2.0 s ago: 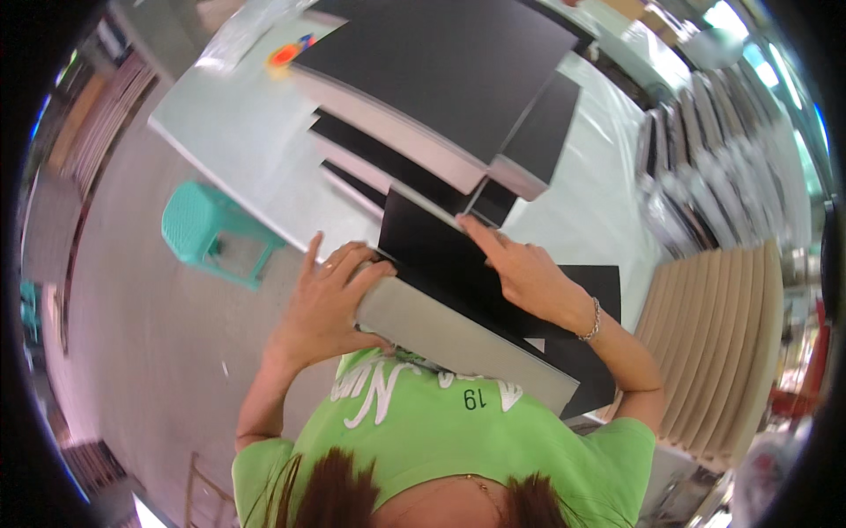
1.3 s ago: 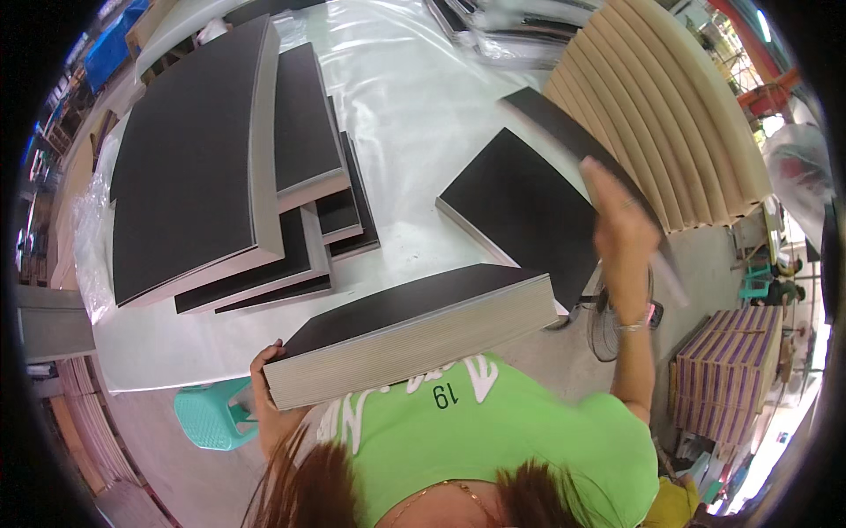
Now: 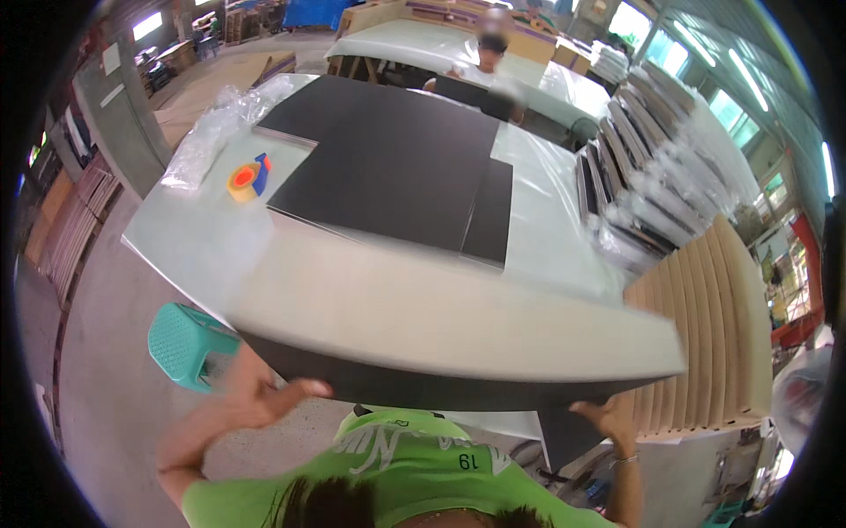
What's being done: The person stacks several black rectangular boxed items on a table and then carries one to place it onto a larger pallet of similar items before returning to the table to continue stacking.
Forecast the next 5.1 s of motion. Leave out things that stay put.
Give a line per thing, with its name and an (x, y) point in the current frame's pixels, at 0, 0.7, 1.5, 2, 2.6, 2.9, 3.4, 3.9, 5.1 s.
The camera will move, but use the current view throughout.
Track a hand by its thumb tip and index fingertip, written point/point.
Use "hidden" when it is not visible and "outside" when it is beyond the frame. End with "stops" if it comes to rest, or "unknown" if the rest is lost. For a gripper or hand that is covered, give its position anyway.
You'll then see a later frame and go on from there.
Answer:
stack of black boards: (456, 337) (408, 149) (461, 167) stops
stack of black boards: (453, 194) (404, 212) (534, 448) (550, 384) (542, 399) (526, 380) (526, 391) (511, 392) (513, 388)
left hand: (327, 395)/(319, 333) (344, 84)/(346, 96) (558, 325)/(555, 297) (561, 317)/(544, 316) (524, 361)/(486, 337) (475, 389)/(440, 332) (476, 400)/(454, 339) (481, 411)/(463, 352) (488, 425)/(484, 399)
right hand: (568, 408)/(590, 374) (526, 159)/(518, 164) (589, 441)/(593, 449) (577, 431)/(580, 432) (591, 438)/(598, 424) (579, 422)/(593, 397) (589, 363)/(574, 325) (530, 423)/(494, 358) (531, 418)/(496, 355)

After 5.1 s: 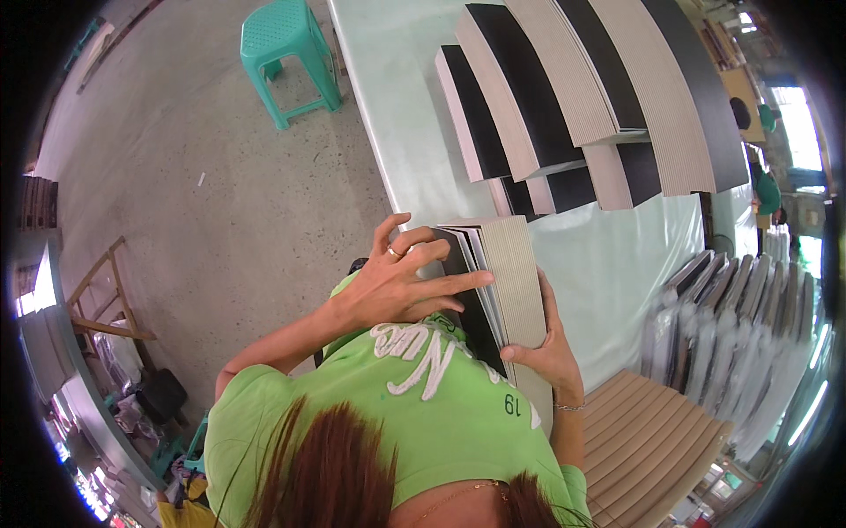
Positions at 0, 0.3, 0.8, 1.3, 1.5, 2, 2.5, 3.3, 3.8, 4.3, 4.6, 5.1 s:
left hand: (453, 316)/(484, 286) (457, 312)/(487, 283) (458, 309)/(487, 283) (451, 319)/(505, 291) (451, 321)/(499, 291) (453, 324)/(496, 289) (454, 321)/(495, 290) (457, 320)/(505, 288) (455, 321)/(514, 277) (457, 318)/(509, 282) (458, 321)/(507, 280) (460, 327)/(526, 279)
right hand: (498, 354)/(529, 267) (499, 352)/(532, 266) (501, 352)/(535, 263) (505, 351)/(535, 263) (504, 352)/(532, 265) (502, 351)/(534, 263) (507, 347)/(536, 263) (512, 346)/(538, 263) (518, 334)/(538, 263) stops

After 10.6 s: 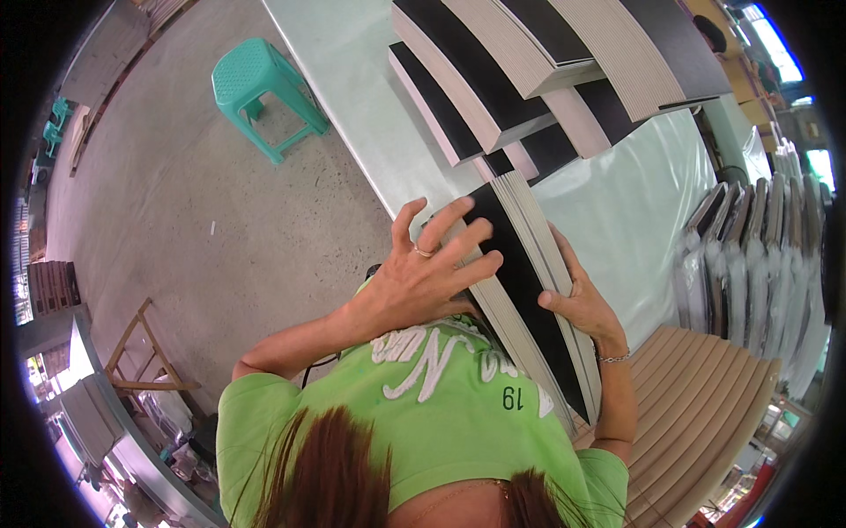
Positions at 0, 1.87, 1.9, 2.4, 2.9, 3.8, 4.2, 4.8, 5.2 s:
left hand: (473, 306)/(504, 260) (468, 311)/(514, 249) (468, 311)/(513, 250) (482, 314)/(532, 252) (482, 313)/(523, 252) (463, 312)/(501, 258) (481, 312)/(533, 242) (465, 312)/(526, 249) (461, 307)/(507, 259)

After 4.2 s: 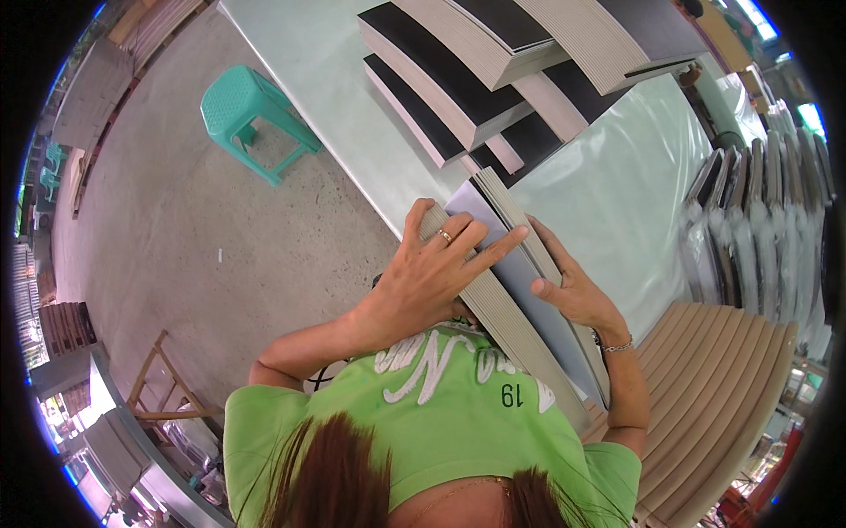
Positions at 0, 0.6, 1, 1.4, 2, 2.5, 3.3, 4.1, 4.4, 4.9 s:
left hand: (481, 308)/(522, 232) (466, 310)/(517, 240) (461, 305)/(499, 252) (467, 304)/(508, 243) (469, 304)/(523, 234) (468, 310)/(520, 240) (458, 298)/(517, 245) (466, 311)/(522, 231) (467, 313)/(522, 235) (459, 310)/(513, 245)
right hand: (530, 286)/(525, 216) (540, 278)/(526, 216) (540, 274)/(529, 215) (528, 279)/(527, 216) (543, 260)/(523, 221) (540, 258)/(528, 217) (542, 256)/(533, 216) (548, 253)/(529, 221) unknown

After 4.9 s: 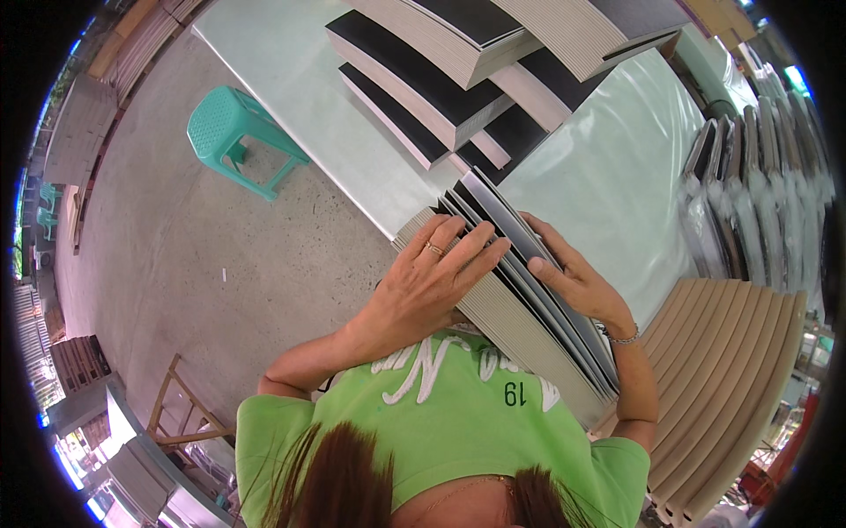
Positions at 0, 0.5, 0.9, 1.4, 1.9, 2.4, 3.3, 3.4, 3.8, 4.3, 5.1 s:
stack of black boards: (510, 290) (511, 292) (508, 296) (510, 296) (514, 303) (508, 294) (647, 4) outside outside outside outside
left hand: (459, 313)/(506, 245) (466, 310)/(519, 234) (462, 306)/(515, 235) (458, 307)/(512, 244) (430, 274)/(464, 198) (430, 261)/(461, 201) unknown
right hand: (534, 259)/(519, 218) (539, 258)/(522, 221) (542, 260)/(522, 229) (547, 255)/(527, 223) (595, 353)/(588, 334) (542, 359)/(561, 349) (757, 236)/(777, 223) unknown

